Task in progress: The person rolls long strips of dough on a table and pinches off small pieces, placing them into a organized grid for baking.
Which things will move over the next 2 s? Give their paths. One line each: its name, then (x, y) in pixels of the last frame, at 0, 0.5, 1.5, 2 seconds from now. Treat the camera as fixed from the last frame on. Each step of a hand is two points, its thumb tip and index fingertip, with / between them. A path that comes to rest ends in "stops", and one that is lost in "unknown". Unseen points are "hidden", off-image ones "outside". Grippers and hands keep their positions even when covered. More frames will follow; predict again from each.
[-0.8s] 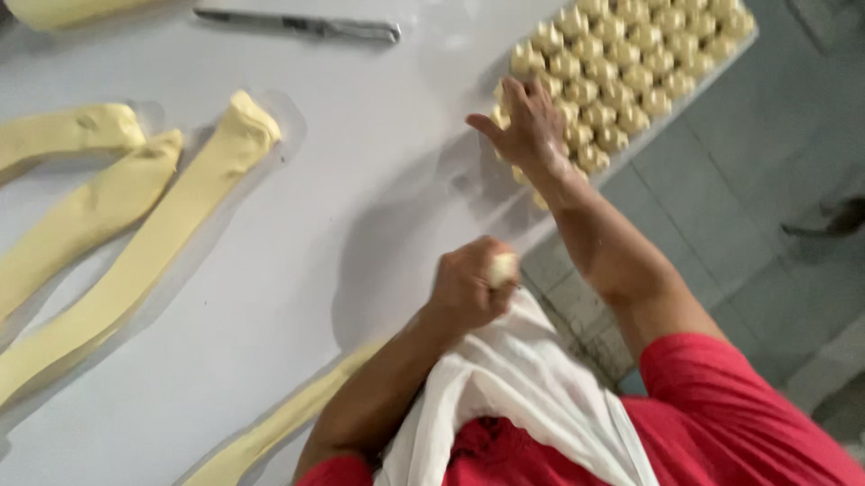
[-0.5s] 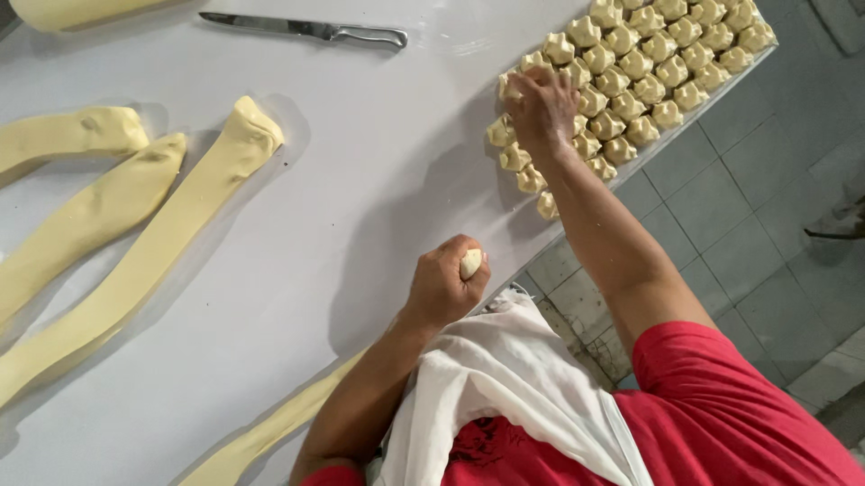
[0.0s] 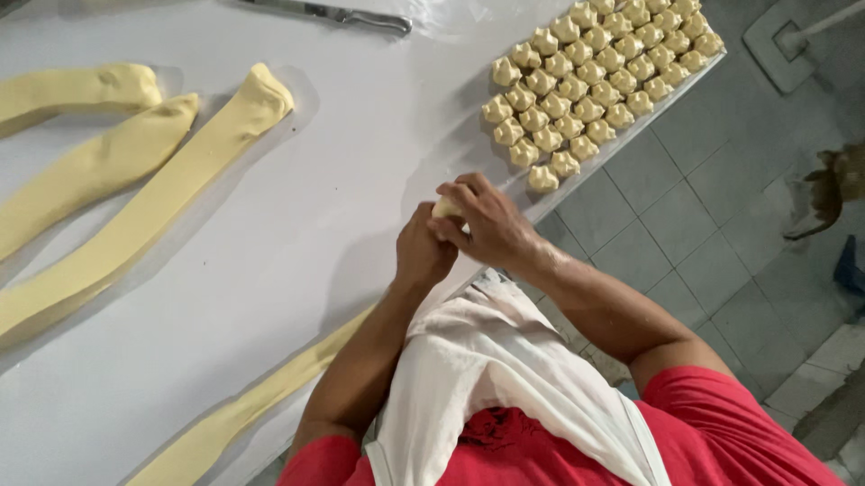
long thin dough strip: (281, 382) (256, 400) (278, 373) (264, 388)
small dough piece: hidden (449, 146) (466, 72) (466, 72)
left hand: (459, 228)/(444, 206) (470, 222)/(463, 212) (439, 229)/(415, 204) (437, 213)/(426, 198)
right hand: (443, 212)/(443, 189) (429, 142)/(453, 138) (420, 214)/(421, 191) (419, 183)/(436, 192)

